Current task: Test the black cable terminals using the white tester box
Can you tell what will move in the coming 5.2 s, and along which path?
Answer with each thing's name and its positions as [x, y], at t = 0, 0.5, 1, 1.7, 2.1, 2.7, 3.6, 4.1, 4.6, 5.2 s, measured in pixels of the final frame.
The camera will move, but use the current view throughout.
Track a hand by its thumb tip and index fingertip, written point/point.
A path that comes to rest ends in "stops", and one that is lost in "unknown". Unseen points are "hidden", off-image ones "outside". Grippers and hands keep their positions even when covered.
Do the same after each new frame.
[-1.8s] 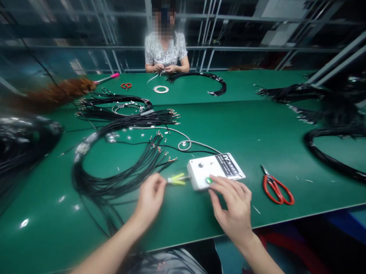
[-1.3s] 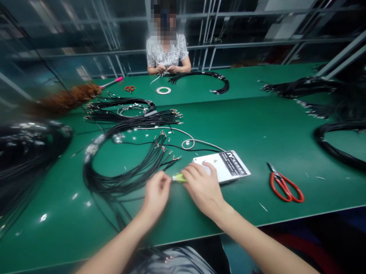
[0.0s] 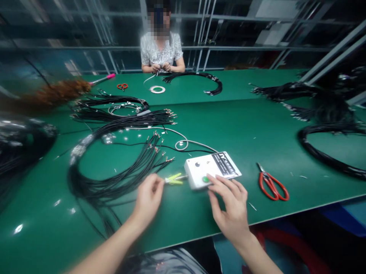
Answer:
black cable with metal terminals: [162, 181] [156, 183] [164, 201] [161, 184] [162, 183] [162, 183] hidden hidden hidden hidden
black cable with metal terminals: hidden hidden hidden hidden hidden hidden hidden hidden [157, 192] [172, 210]
left hand: [164, 181]/[165, 187] [156, 182]/[155, 189] [163, 197]/[162, 207] [161, 182]/[162, 190] [163, 181]/[164, 189] [163, 182]/[164, 187] [146, 143]/[142, 142] [130, 184]/[130, 181] [129, 157]/[125, 161] [160, 208]/[162, 213]
right hand: [212, 190]/[208, 188] [210, 191]/[208, 191] [170, 196]/[171, 200] [178, 177]/[175, 180] [178, 178]/[174, 179] [213, 195]/[208, 194] [207, 207]/[201, 202] [205, 207]/[198, 203] [204, 207]/[199, 202] [190, 214]/[187, 204]

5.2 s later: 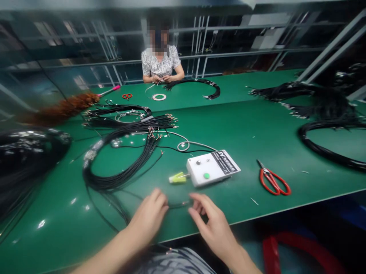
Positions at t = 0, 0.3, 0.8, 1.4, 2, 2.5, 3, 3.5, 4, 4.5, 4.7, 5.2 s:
black cable with metal terminals: [176, 205] [178, 205] [182, 205] [177, 203] [174, 198] [176, 201] [178, 204] [166, 184] [165, 181] stops
left hand: [165, 204]/[167, 209] [172, 208]/[177, 209] [179, 206]/[184, 211] [176, 203]/[179, 210] [175, 198]/[176, 197] unknown
right hand: [193, 208]/[190, 199] [188, 206]/[184, 209] [188, 197]/[187, 197] [185, 197]/[181, 203] [174, 196]/[175, 202] unknown

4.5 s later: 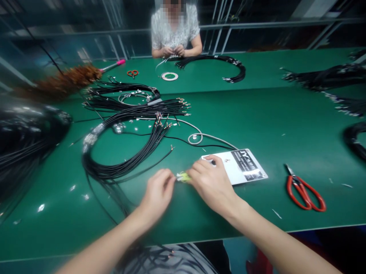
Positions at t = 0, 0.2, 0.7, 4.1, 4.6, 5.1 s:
black cable with metal terminals: [166, 155] [166, 155] [166, 155] hidden hidden [193, 214]
right hand: [191, 173]/[193, 179] [190, 174]/[191, 178] [238, 192]/[233, 189] unknown

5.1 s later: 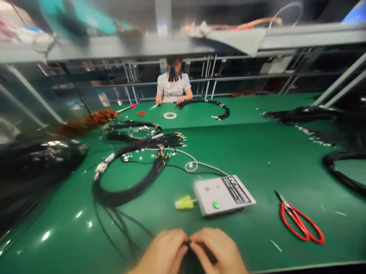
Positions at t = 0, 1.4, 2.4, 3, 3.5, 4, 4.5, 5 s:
black cable with metal terminals: [188, 242] [179, 224] [179, 221] [178, 227] [167, 208] [170, 205] stops
left hand: [184, 244]/[190, 252] [179, 226]/[179, 232] [179, 216]/[177, 220] [177, 225]/[179, 234] [168, 206]/[168, 212] [169, 204]/[171, 209] stops
right hand: [193, 241]/[189, 242] [186, 223]/[185, 220] [181, 222]/[182, 229] [181, 230]/[182, 233] [184, 204]/[184, 200] [184, 199]/[185, 203] [185, 201]/[185, 202] [219, 221]/[216, 221]

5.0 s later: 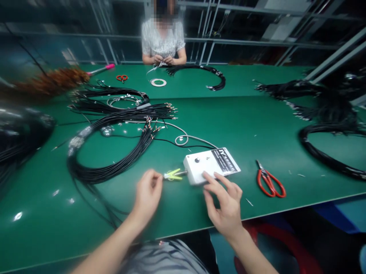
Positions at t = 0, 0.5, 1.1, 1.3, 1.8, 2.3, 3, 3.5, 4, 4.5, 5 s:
black cable with metal terminals: [161, 177] [157, 182] [157, 183] [158, 181] [159, 173] [161, 174] [161, 173] [161, 173] [161, 174] [155, 174] [162, 202]
left hand: [162, 177]/[163, 182] [157, 181]/[157, 186] [158, 182]/[157, 187] [159, 180]/[158, 185] [157, 172]/[160, 178] [160, 173]/[162, 179] [160, 173]/[163, 178] [160, 172]/[162, 179] [161, 173]/[163, 178] [153, 174]/[154, 179] [156, 205]/[158, 202]
right hand: [209, 189]/[206, 189] [190, 189]/[189, 183] [177, 179]/[175, 173] [177, 175]/[174, 171] [178, 169]/[175, 172] [178, 168]/[175, 171] [177, 170]/[174, 170] [176, 170]/[175, 172] [211, 181]/[206, 179] [207, 185]/[205, 186] [171, 197]/[171, 204]

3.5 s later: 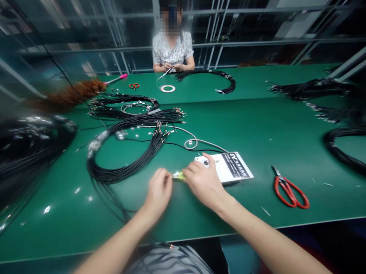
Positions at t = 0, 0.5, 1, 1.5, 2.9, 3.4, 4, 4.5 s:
black cable with metal terminals: [171, 177] [171, 177] [165, 177] [173, 205] hidden hidden hidden hidden
black cable with metal terminals: hidden hidden hidden hidden [167, 217] [177, 207] [174, 198] [174, 196]
left hand: [170, 176]/[172, 182] [171, 176]/[173, 181] [163, 177]/[164, 182] [167, 207]/[169, 205] [158, 218]/[158, 223] [175, 206]/[178, 214] [174, 198]/[172, 204] [175, 191]/[174, 194]
right hand: [186, 174]/[184, 175] [222, 186]/[216, 184] [218, 190]/[215, 190] [182, 200]/[182, 207] [188, 209]/[178, 210] [183, 201]/[182, 207] [176, 197]/[176, 199] [175, 195]/[177, 201]

